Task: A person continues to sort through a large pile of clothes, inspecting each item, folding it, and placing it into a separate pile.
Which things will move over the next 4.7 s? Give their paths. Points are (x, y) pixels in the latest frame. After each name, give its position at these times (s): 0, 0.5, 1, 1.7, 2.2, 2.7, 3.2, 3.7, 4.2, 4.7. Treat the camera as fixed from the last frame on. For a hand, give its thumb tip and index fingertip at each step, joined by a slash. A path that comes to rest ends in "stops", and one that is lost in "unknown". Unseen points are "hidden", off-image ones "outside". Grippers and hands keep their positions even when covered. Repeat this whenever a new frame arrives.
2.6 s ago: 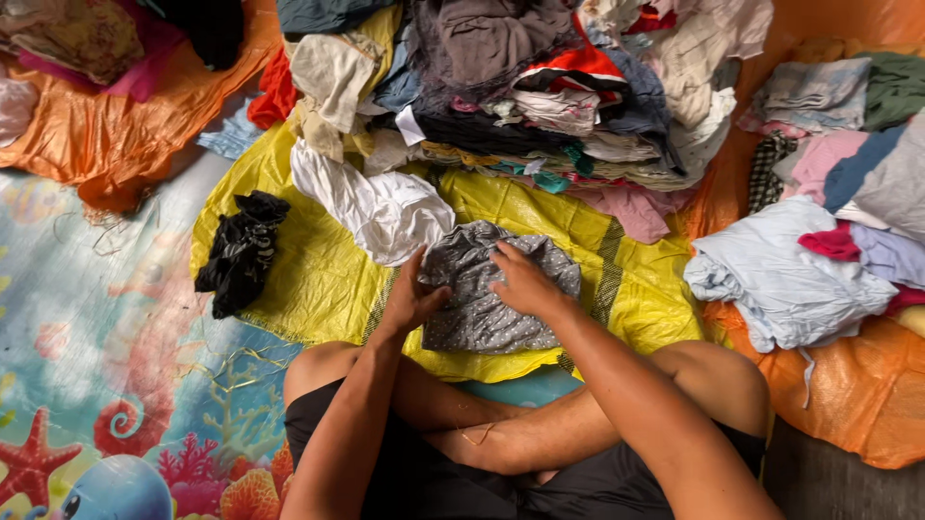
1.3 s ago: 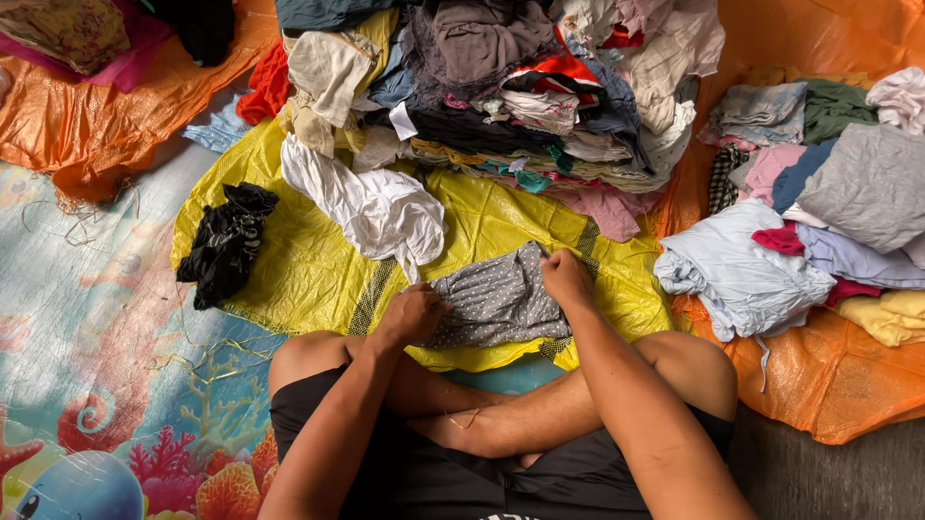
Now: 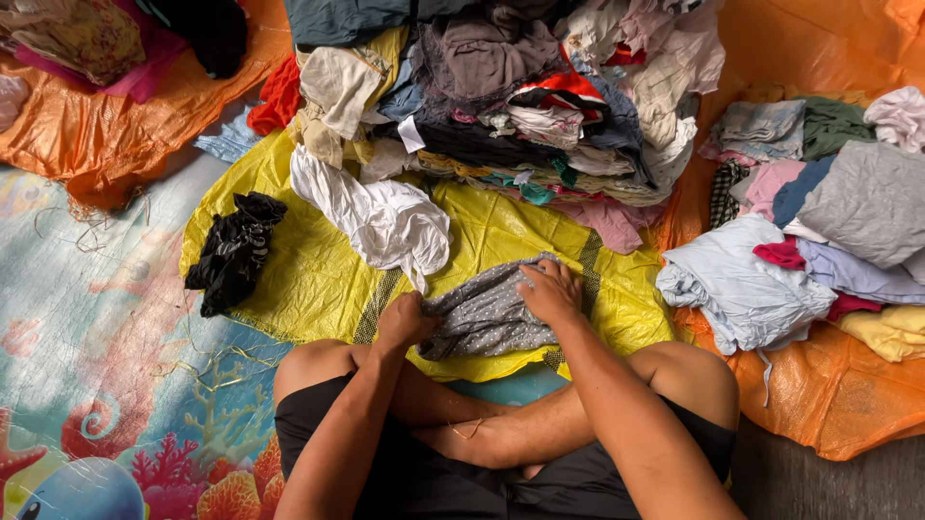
gray polka-dot garment: (488, 311) (497, 295) (485, 294) (471, 307) (495, 289) (803, 92) (845, 98) stops
white T-shirt: (376, 215) (376, 215) (376, 215) (376, 215) (376, 215) (376, 215) (376, 215) (376, 215) (378, 228) (388, 236)
left hand: (442, 321)/(420, 307) (433, 281)/(424, 294) (453, 299)/(435, 295) (480, 304)/(479, 290) (490, 280)/(488, 280) (806, 82)/(714, 74) (484, 304)/(479, 286) (448, 294)/(444, 290) (404, 263)/(386, 256) (374, 262)/(363, 252)
right hand: (518, 281)/(522, 266) (425, 372)/(449, 285) (518, 289)/(534, 265) (487, 299)/(486, 279) (517, 289)/(522, 288) (873, 116)/(892, 149) (514, 295)/(510, 263) (519, 322)/(517, 297) stops

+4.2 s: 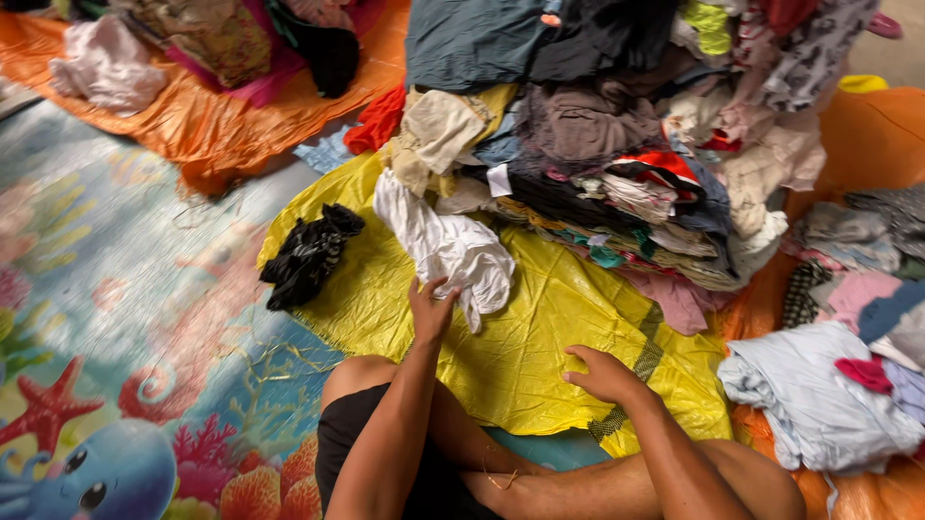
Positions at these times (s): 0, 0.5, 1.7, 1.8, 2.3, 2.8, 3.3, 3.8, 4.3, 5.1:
black T-shirt with white lettering: (308, 254) (308, 254) (551, 251) (548, 261) (551, 370) (558, 357) (562, 346) (540, 312) (531, 311) (516, 299)
white T-shirt: (448, 251) (456, 261) (474, 248) stops
left hand: (463, 288)/(447, 279) (435, 282)/(427, 271) (451, 223)/(442, 189) (450, 229)/(441, 197) (602, 369)/(616, 356) (555, 356)/(553, 342) (497, 335)/(493, 330) (483, 317)/(484, 323) (476, 321)/(468, 325) (433, 301)/(436, 309)
right hand: (565, 374)/(567, 346) (563, 377)/(563, 349) (704, 291)/(703, 292) (706, 289)/(703, 291) (578, 346)/(603, 284) (626, 320)/(606, 334) (660, 342)/(658, 333) (595, 279)/(602, 237) (592, 331)/(612, 318) (616, 330)/(618, 329)

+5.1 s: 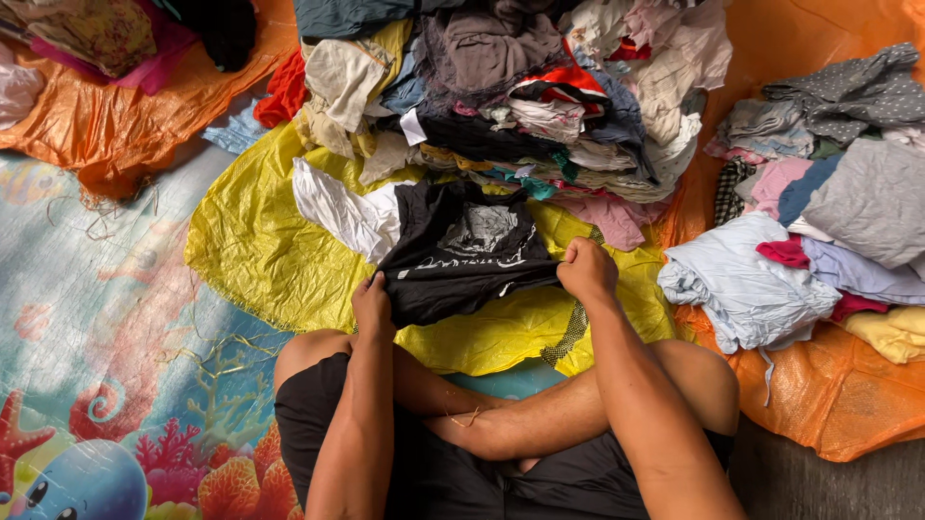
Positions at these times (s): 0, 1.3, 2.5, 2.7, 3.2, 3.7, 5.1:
black T-shirt with white lettering: (467, 256) (508, 266) (524, 270) (526, 281) (514, 273) (473, 270) (479, 245)
left hand: (382, 273)/(387, 280) (472, 264)/(471, 251) (426, 236)/(443, 231) (456, 261)/(440, 241) (405, 238)/(397, 246) (422, 282)/(401, 281) (412, 259)/(377, 244)
right hand: (566, 267)/(568, 266) (562, 267)/(552, 225) (637, 212)/(628, 219) (656, 212)/(651, 216) (628, 153)/(628, 157) (537, 255)/(549, 264) (542, 229)/(532, 225)

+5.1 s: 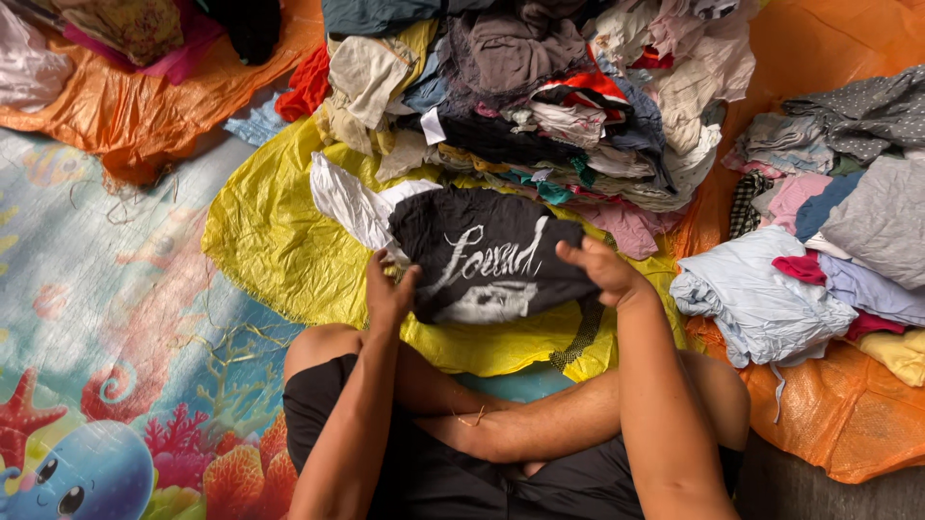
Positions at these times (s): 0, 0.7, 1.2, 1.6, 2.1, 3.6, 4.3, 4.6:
black T-shirt with white lettering: (488, 257) (521, 258) (516, 278) (513, 271) (510, 293) (504, 272) (492, 288) (495, 286)
left hand: (418, 268)/(383, 251) (401, 227)/(399, 210) (420, 339)/(416, 337) (432, 296)/(436, 292) (417, 323)/(408, 330) (419, 202)/(421, 206) (456, 320)/(472, 272) (461, 329)/(444, 307)
right hand: (555, 244)/(545, 239) (624, 242)/(631, 228) (618, 335)/(613, 327) (608, 293)/(614, 285) (596, 317)/(606, 313) (610, 240)/(605, 230) (533, 295)/(586, 290) (561, 274)/(573, 272)

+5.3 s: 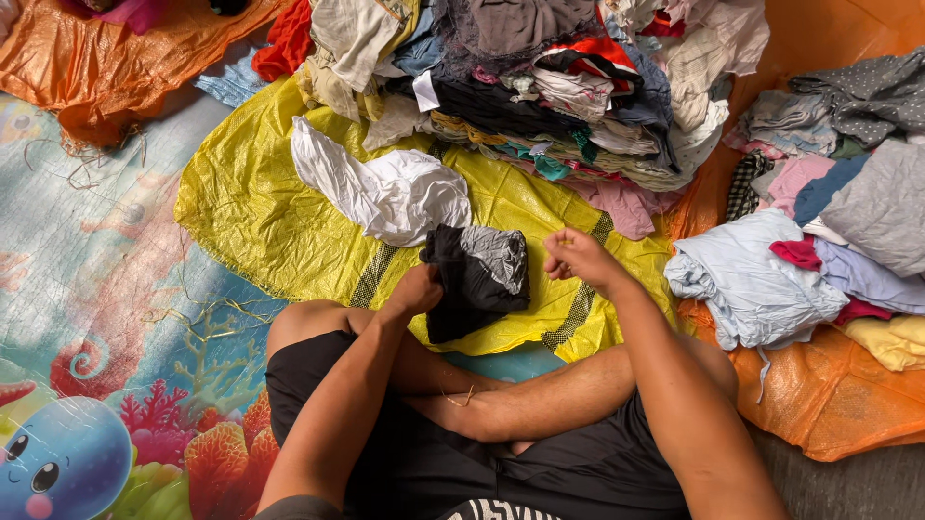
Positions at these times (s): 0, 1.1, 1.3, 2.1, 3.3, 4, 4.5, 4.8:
black T-shirt with white lettering: (477, 280) (501, 269) (500, 268) (489, 279) (118, 372) (106, 360) (125, 360) (125, 360)
white T-shirt: (384, 188) (384, 188) (384, 188) (384, 188) (384, 188) (384, 188) (390, 209) (457, 242)
left hand: (439, 288)/(443, 282) (499, 299)/(470, 298) (482, 301)/(476, 295) (497, 275)/(499, 279) (180, 405)/(113, 422) (209, 375)/(163, 358) (422, 272)/(416, 229) (447, 250)/(434, 240)
right hand: (546, 239)/(546, 244) (504, 323)/(507, 306) (486, 315)/(482, 274) (476, 306)/(482, 246) (226, 413)/(207, 382) (259, 278)/(253, 268) (435, 271)/(439, 269) (554, 220)/(559, 224)

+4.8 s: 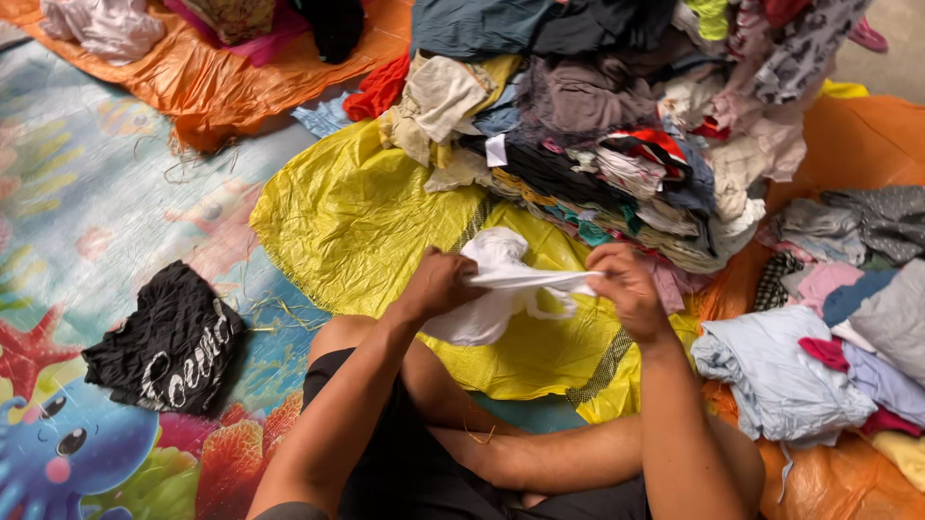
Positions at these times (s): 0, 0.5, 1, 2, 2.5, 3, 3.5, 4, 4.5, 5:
white T-shirt: (499, 286) (533, 253) (593, 253) (597, 217) (521, 291) (521, 301) (523, 287) (584, 269) (517, 263) (500, 291)
left hand: (484, 292)/(472, 282) (541, 202)/(530, 204) (409, 183)/(405, 176) (385, 151)/(415, 121) (348, 311)/(361, 298) (476, 369)/(480, 349) (475, 308)/(476, 303) (375, 174)/(383, 173) (376, 148)/(381, 77) (461, 316)/(413, 327)
right hand: (587, 282)/(590, 286) (559, 284)/(552, 286) (862, 282)/(836, 270) (835, 197)/(898, 199) (675, 373)/(677, 369) (631, 420)/(647, 417) (614, 366)/(616, 362) (769, 329)/(811, 269) (704, 227)/(717, 203) (584, 362)/(607, 381)

